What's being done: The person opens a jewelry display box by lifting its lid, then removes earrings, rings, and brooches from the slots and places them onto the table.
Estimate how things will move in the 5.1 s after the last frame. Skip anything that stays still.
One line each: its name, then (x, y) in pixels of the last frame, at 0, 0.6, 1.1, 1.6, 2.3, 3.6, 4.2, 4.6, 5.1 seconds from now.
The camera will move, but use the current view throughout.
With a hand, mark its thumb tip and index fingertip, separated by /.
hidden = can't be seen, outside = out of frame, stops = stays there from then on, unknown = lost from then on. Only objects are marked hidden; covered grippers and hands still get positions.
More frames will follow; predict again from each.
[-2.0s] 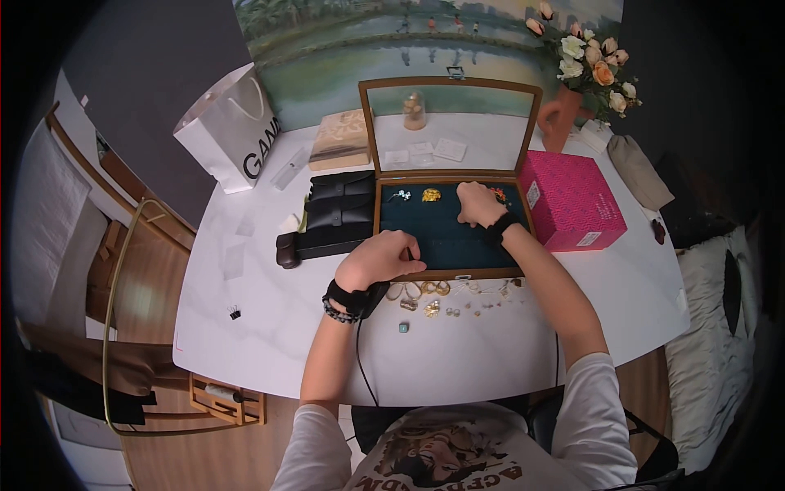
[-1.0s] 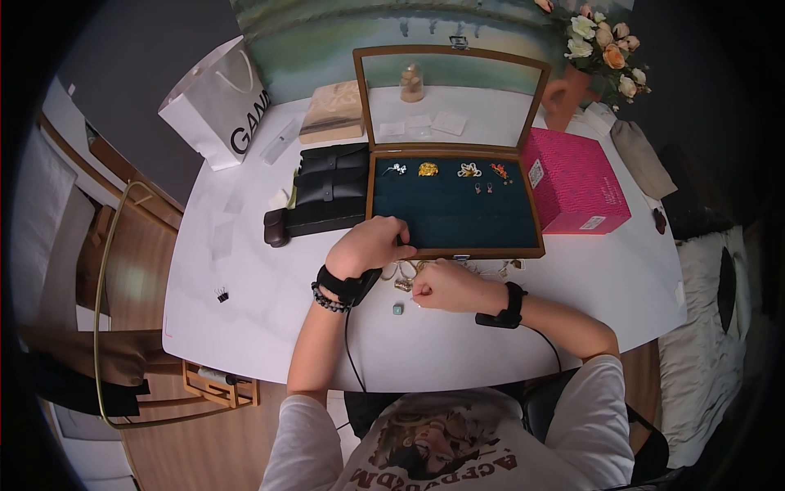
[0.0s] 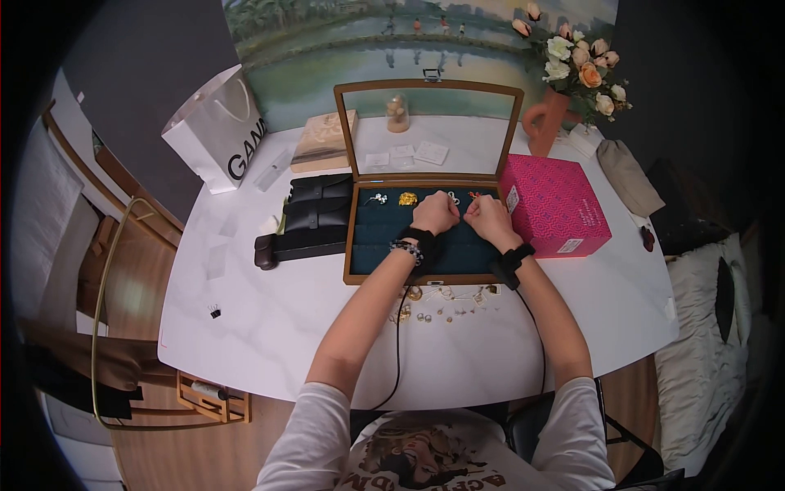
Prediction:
left hand: (456, 219)/(452, 216) (441, 233)/(440, 232) (407, 341)/(407, 337) (423, 271)/(421, 269) (480, 208)/(476, 204) (475, 209)/(473, 203) (451, 200)/(453, 196) (472, 206)/(471, 199) (486, 204)/(477, 204)
right hand: (467, 217)/(472, 213) (462, 242)/(466, 241) (420, 337)/(422, 338) (470, 253)/(470, 251) (492, 205)/(491, 204) (493, 203)/(494, 205) (496, 286)/(496, 289) (462, 334)/(463, 332) (462, 332)/(462, 331)

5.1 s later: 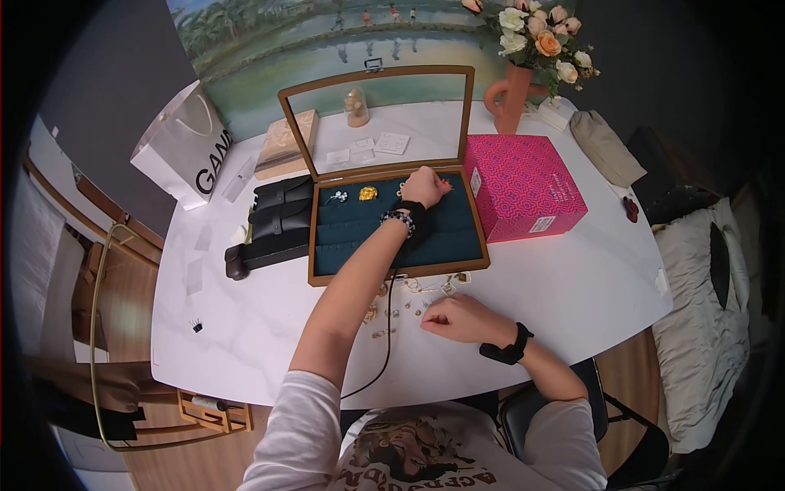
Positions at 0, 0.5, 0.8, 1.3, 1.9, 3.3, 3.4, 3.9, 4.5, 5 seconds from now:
orange and gold brooch: (445, 184) (440, 168) (463, 297) (461, 330) stops
left hand: (449, 190)/(440, 191) (430, 171)/(427, 176) (448, 295)/(450, 297) (447, 299)/(440, 297) (396, 260)/(391, 260) (368, 241)/(367, 245) stops
right hand: (428, 326)/(430, 324) (433, 318)/(435, 317) (474, 238)/(468, 239) (426, 178)/(439, 179) (411, 162)/(422, 195) (412, 199)/(425, 198) (415, 201)/(430, 197) (421, 208)/(455, 207) (421, 206)/(450, 213) (430, 207)/(452, 211)

